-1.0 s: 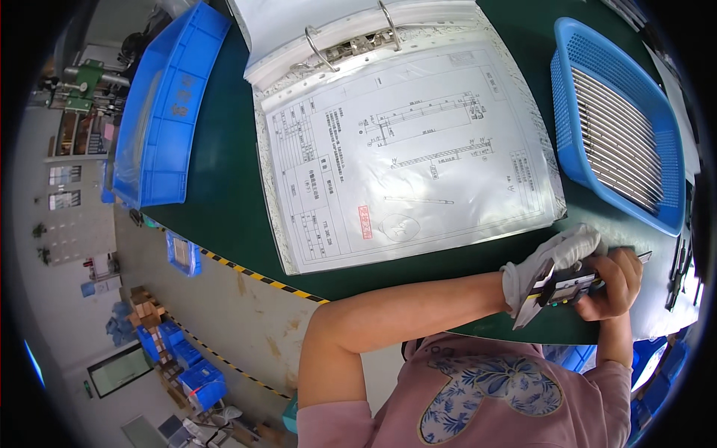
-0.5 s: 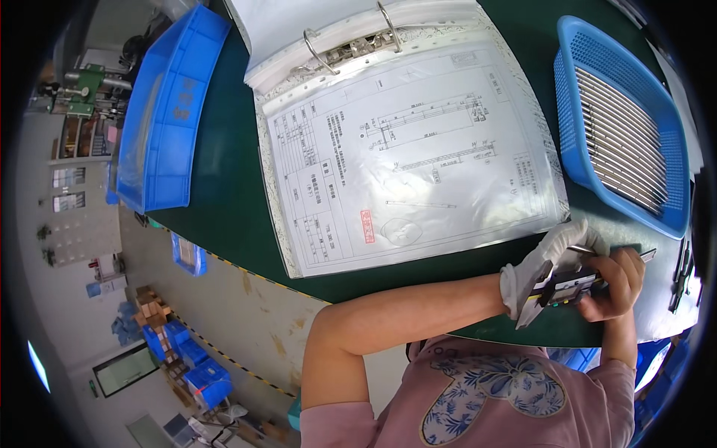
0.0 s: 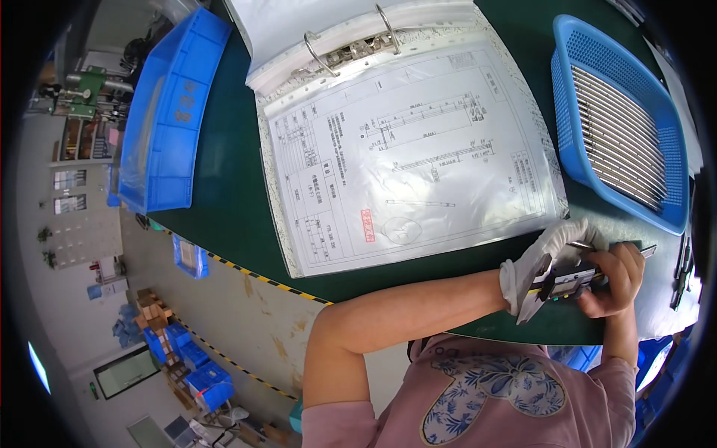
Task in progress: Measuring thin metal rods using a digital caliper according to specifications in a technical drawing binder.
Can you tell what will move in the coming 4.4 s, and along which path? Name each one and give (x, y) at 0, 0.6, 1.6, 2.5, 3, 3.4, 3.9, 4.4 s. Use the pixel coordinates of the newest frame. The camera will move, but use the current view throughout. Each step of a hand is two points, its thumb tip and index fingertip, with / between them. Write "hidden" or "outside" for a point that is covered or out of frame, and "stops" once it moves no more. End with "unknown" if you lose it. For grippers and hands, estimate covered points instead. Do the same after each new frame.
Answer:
left hand: (584, 226)/(602, 248) (583, 227)/(600, 247) (587, 238)/(602, 248) (569, 200)/(598, 239) (585, 253)/(597, 249) (585, 271)/(597, 248) (581, 243)/(593, 242) (581, 237)/(593, 247)

